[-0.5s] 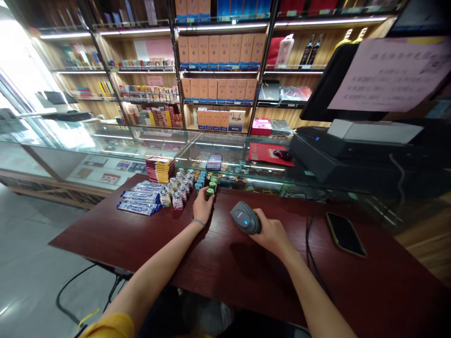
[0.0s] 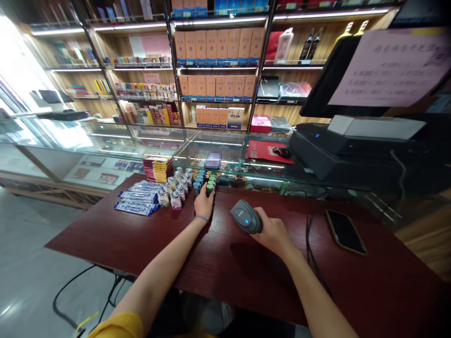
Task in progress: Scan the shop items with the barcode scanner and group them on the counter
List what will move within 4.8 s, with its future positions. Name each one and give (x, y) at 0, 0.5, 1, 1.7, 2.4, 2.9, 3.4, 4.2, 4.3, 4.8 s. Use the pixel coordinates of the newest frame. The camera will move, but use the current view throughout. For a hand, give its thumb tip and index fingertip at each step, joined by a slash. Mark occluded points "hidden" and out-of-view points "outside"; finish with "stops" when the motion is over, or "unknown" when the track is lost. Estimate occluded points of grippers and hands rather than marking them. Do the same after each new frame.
gray handheld barcode scanner: (246, 217) (249, 214) (303, 197) (334, 200) (314, 197) (247, 212) (227, 236) (246, 213) (248, 212) (250, 211)
small green gum pack: hidden hidden hidden (287, 189) (253, 199) (198, 200) (198, 201) (204, 198) (205, 198) (207, 195)
left hand: (215, 192)/(208, 184) (216, 193)/(208, 182) (249, 195)/(248, 183) (286, 193)/(290, 184) (253, 197)/(250, 192) (198, 194)/(199, 185) (197, 195)/(199, 186) (209, 200)/(202, 193) (211, 200)/(204, 192) (212, 197)/(206, 191)
right hand: (251, 227)/(251, 214) (253, 225)/(253, 212) (292, 203)/(299, 197) (320, 201)/(328, 201) (301, 202)/(310, 202) (249, 223)/(252, 208) (234, 245)/(231, 231) (247, 225)/(249, 212) (249, 224)/(252, 211) (251, 222)/(255, 211)

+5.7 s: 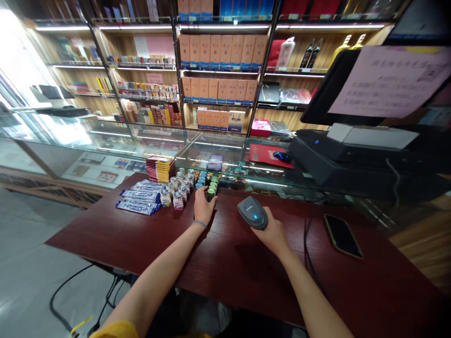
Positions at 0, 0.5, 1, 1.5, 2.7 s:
gray handheld barcode scanner: (252, 213) (272, 205) (278, 205) (271, 208) (239, 234)
left hand: (215, 196)/(208, 187) (211, 201)/(213, 200) (210, 197)/(206, 190) (212, 198)/(209, 189) (207, 192)/(210, 187)
right hand: (253, 224)/(257, 214) (266, 215)/(273, 208) (271, 213)/(278, 207) (265, 217)/(272, 209) (248, 243)/(242, 228)

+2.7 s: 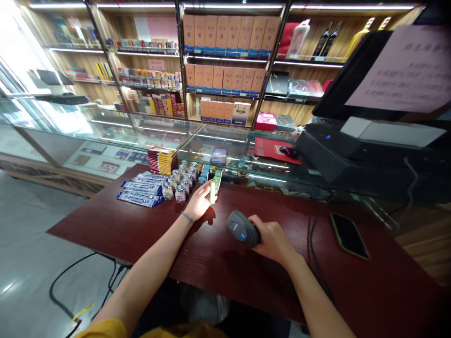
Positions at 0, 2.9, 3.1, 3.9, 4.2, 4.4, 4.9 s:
gray handheld barcode scanner: (243, 230) hidden (317, 201) (261, 209) (260, 209) (260, 209) (247, 219)
small green gum pack: (213, 192) (314, 190) stops
left hand: (211, 186)/(214, 181) (286, 192)/(283, 184) (265, 191)/(262, 184) (215, 192)/(213, 177) (216, 194)/(218, 181) (215, 193)/(217, 183) (214, 189)/(215, 178)

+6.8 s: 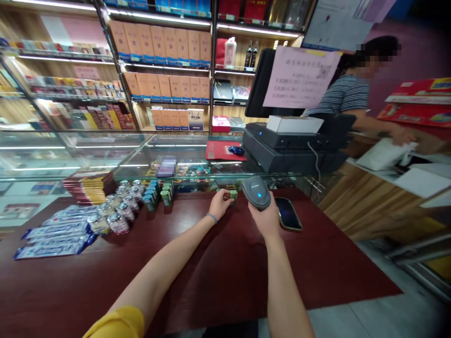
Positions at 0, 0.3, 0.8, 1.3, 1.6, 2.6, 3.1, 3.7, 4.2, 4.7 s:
gray handheld barcode scanner: (256, 192) (270, 191) (271, 191) (266, 191) (246, 195) (198, 222) (197, 223) (186, 241) (185, 248) (206, 215)
small green gum pack: (232, 196) (239, 191) (238, 188) stops
small green gum pack: (166, 196) (166, 196) (166, 196) (166, 196) (166, 196) (166, 196) (167, 203) (156, 209) (153, 209) (167, 209)
left hand: (233, 200)/(231, 196) (240, 195)/(237, 190) (241, 191)/(238, 187) (238, 193)/(234, 184) (209, 197)/(205, 188) (170, 209)/(164, 191) (165, 207)/(167, 200) (151, 204)/(157, 194) (150, 204)/(155, 193) (165, 209)/(166, 200)
right hand: (249, 201)/(257, 197) (260, 198)/(269, 196) (260, 199)/(269, 197) (257, 199)/(264, 196) (239, 205)/(246, 198) (202, 233)/(202, 220) (201, 233)/(201, 221) (195, 248)/(189, 231) (193, 254)/(188, 241) (209, 227)/(209, 215)

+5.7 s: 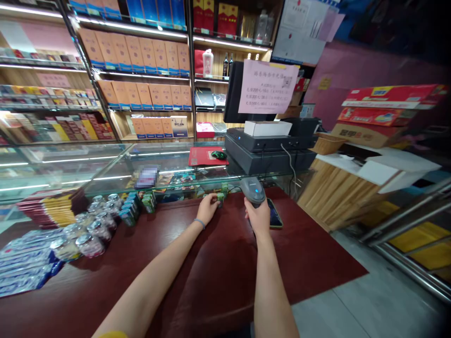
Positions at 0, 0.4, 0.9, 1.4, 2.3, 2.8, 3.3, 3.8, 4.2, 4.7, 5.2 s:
gray handheld barcode scanner: (253, 192) (257, 191) (257, 191) (237, 195) (195, 217) (195, 217) (182, 236) (174, 253) (178, 242) (210, 205) (236, 193)
small green gum pack: (149, 204) (149, 204) (149, 204) (149, 204) (149, 204) (152, 210) (142, 224) (140, 224) (142, 224) (155, 219) (201, 210)
left hand: (219, 203)/(219, 198) (225, 197)/(222, 192) (225, 199)/(222, 192) (180, 205)/(176, 198) (156, 209)/(149, 194) (153, 213)/(155, 204) (136, 218)/(141, 209) (136, 217)/(143, 209) (136, 218)/(141, 208) (154, 219)/(153, 214) (203, 212)/(199, 206)
right hand: (245, 199)/(251, 198) (248, 198)/(254, 198) (247, 198)/(254, 197) (230, 202)/(237, 201) (192, 230)/(196, 219) (192, 230)/(196, 219) (188, 246)/(184, 228) (184, 260)/(178, 245) (187, 251)/(181, 234) (207, 217)/(213, 208) (228, 202)/(236, 198)

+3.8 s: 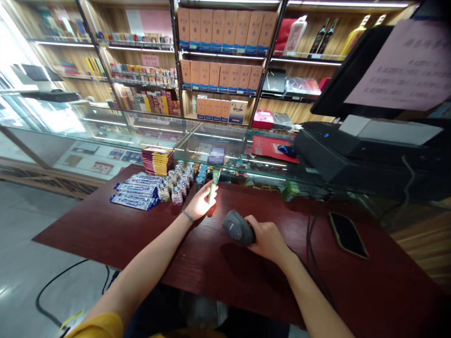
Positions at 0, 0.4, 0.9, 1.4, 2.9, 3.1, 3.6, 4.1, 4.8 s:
gray handheld barcode scanner: (239, 229) (245, 221) (286, 200) (323, 198) (367, 209) (361, 206) (297, 200) (279, 204) (278, 205)
small green gum pack: (211, 193) (213, 194) (225, 194) (268, 200) (290, 196) stops
small green gum pack: (216, 176) (216, 176) (216, 176) (216, 176) (216, 176) (216, 176) (216, 176) (216, 176) (223, 184)
left hand: (211, 187)/(214, 181) (211, 188)/(213, 180) (226, 193)/(222, 188) (270, 203)/(265, 196) (290, 202)/(289, 195) (283, 200)/(282, 193) (227, 185)/(225, 178) (223, 183)/(218, 169) (223, 182)/(222, 175)
right hand: (248, 239)/(244, 224) (252, 233)/(249, 216) (280, 211)/(287, 204) (310, 205)/(319, 203) (346, 209)/(356, 215) (340, 208)/(350, 214) (287, 208)/(295, 205) (271, 213)/(279, 206) (270, 215)/(278, 207)

